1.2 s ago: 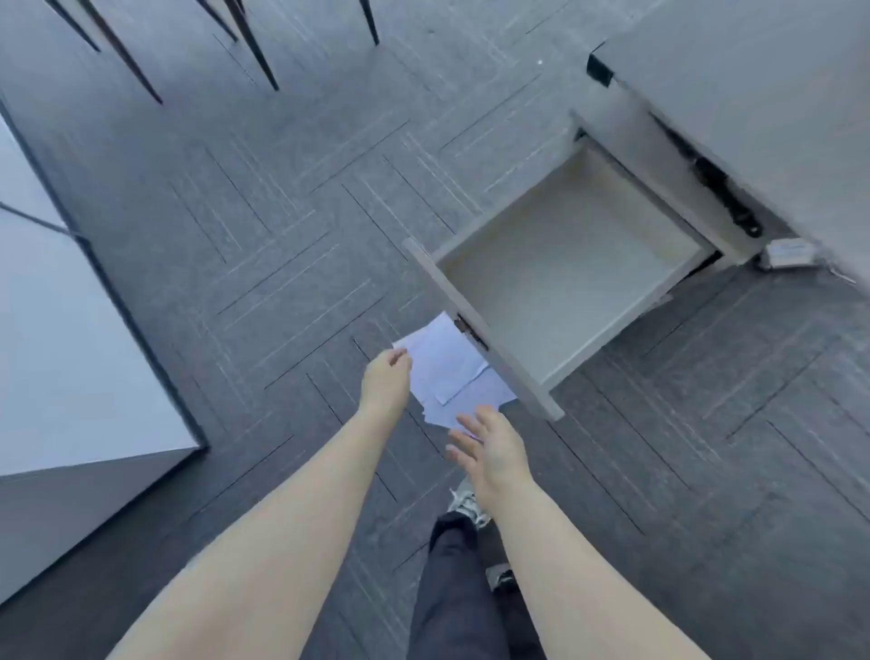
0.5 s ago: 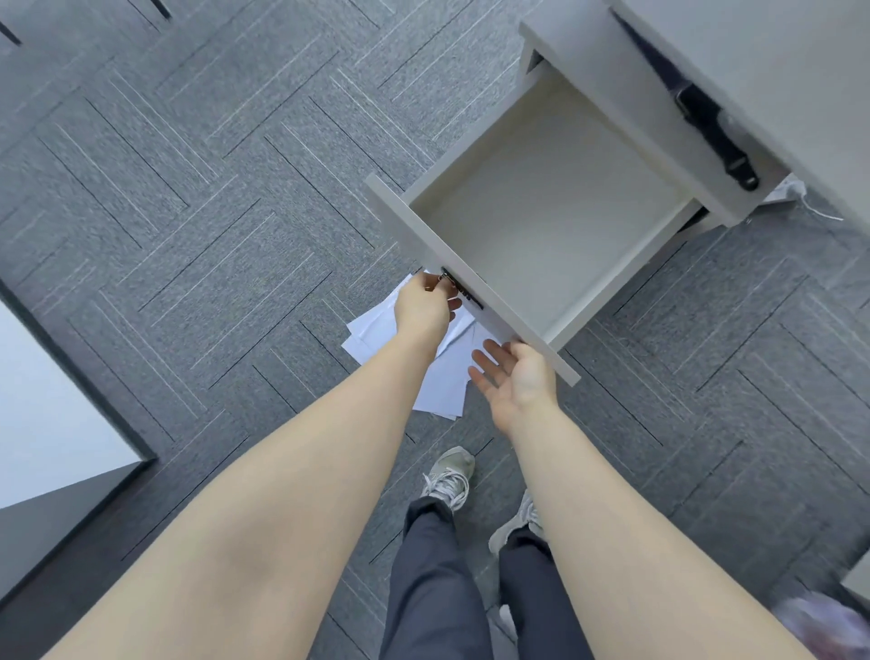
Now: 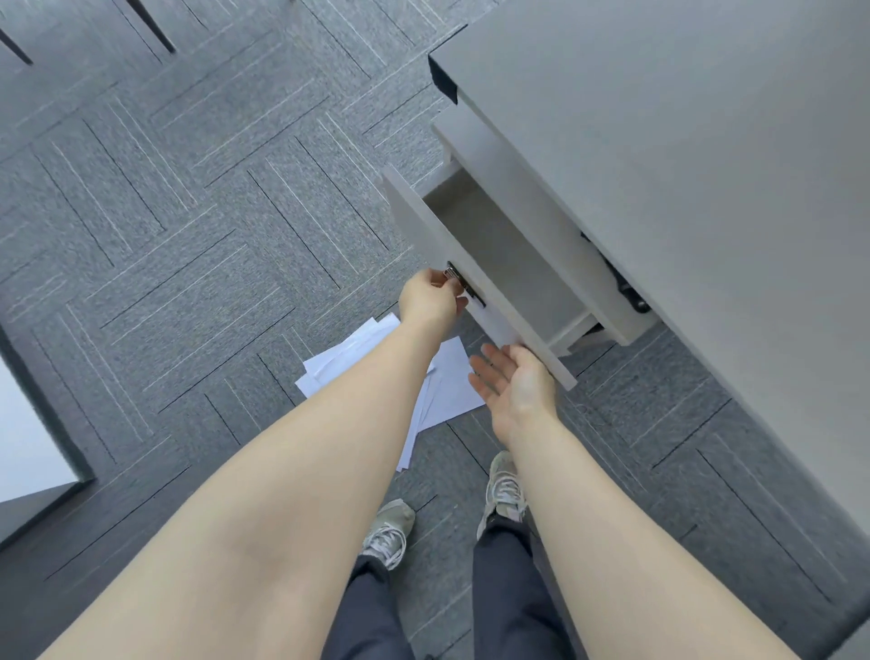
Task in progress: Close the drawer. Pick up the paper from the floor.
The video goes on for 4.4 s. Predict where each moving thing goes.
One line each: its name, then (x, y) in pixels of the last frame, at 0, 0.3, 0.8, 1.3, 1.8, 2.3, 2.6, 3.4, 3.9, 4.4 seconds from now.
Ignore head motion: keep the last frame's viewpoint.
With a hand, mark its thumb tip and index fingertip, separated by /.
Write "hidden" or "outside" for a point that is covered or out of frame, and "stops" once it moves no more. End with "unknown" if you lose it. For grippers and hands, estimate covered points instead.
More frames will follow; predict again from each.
light gray drawer with black lock: (489, 265) (517, 253) (521, 243) (521, 255) stops
stack of white paper sheets: (430, 378) (430, 378) (430, 378) (430, 378) (430, 378) (378, 384) (388, 405) (412, 401) (412, 396) (401, 394)
left hand: (451, 282)/(452, 282) (489, 255)/(493, 254) (495, 246)/(483, 242) (450, 289)/(451, 301) (343, 394)/(333, 384) (352, 374)/(334, 365) (360, 394)/(334, 384) (352, 406)/(352, 405) (348, 405)/(341, 402) (337, 395)/(336, 389)
right hand: (510, 348)/(496, 347) (552, 324)/(537, 319) (560, 321)/(550, 311) (496, 336)/(485, 329) (410, 405)/(412, 408) (382, 386)/(385, 386) (412, 403)/(425, 397) (416, 374)/(411, 353) (393, 374)/(381, 359) (379, 373)/(372, 371)

